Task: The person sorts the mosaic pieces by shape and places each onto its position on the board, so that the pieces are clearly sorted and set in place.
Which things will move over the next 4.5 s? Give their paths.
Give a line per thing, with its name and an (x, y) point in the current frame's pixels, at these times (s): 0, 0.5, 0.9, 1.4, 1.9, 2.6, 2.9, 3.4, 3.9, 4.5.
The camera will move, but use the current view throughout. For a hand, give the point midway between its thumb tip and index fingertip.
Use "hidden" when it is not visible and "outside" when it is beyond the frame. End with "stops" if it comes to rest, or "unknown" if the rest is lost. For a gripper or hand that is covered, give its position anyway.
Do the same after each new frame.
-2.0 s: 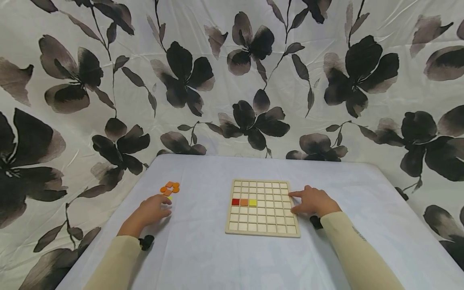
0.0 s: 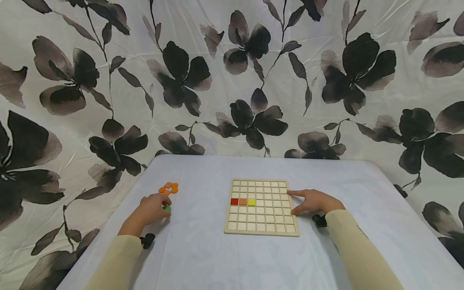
green square tile: (167, 208) (181, 203) (195, 199) (212, 197) (226, 196) (240, 196) (245, 198) (253, 199) (259, 201) (261, 202)
left hand: (164, 208) (179, 202) (191, 199) (208, 197) (222, 196) (237, 196) (242, 197) (250, 198) (255, 200) (256, 201)

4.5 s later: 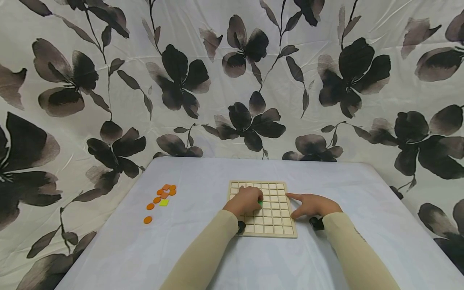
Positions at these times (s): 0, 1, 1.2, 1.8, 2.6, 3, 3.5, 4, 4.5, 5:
left hand: (255, 203) (253, 204) (253, 202) (242, 199) (220, 203) (212, 204) (192, 202) (178, 202) (168, 202) (162, 202)

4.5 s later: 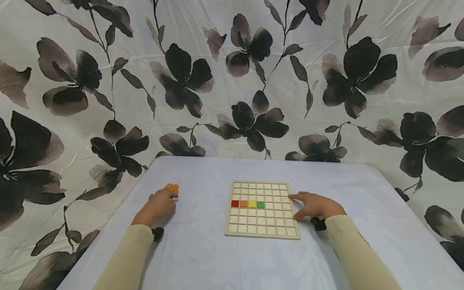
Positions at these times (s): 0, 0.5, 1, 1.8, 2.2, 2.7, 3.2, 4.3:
yellow square tile: (167, 202) (167, 202) (167, 201) (180, 196) (192, 193) (206, 192) (222, 195) (247, 200)
left hand: (170, 201) (165, 202) (162, 201) (177, 197) (188, 193) (202, 193) (217, 195) (242, 199)

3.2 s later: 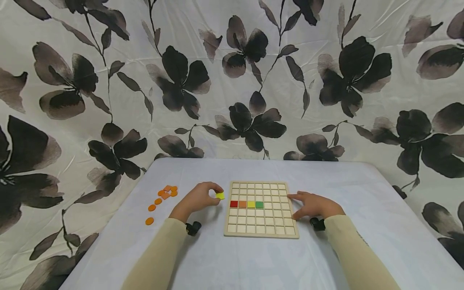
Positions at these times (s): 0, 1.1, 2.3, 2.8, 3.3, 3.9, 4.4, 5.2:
yellow square tile: (220, 196) (246, 200) (262, 205) (267, 205) stops
left hand: (215, 195) (241, 200) (257, 203) (260, 204) (261, 205) (262, 204) (260, 201) (239, 193)

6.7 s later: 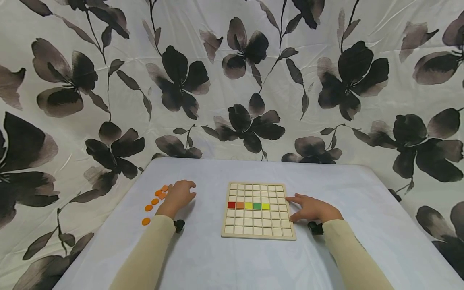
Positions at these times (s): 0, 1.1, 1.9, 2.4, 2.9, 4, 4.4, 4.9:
orange square tile: (162, 196) hidden hidden hidden hidden (174, 190) (181, 187) (189, 188)
left hand: (189, 190) (167, 193) (160, 195) (159, 196) (158, 199) (169, 188) (176, 186) (184, 187)

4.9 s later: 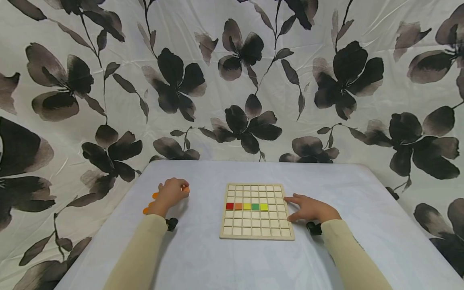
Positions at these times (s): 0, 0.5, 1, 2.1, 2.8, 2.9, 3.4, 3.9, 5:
orange square tile: (186, 189) (195, 189) (205, 191) (230, 197) (241, 200) (243, 201) (252, 202) (261, 204) (273, 206)
left hand: (182, 189) (190, 189) (201, 191) (225, 197) (236, 200) (238, 200) (246, 202) (255, 203) (266, 206)

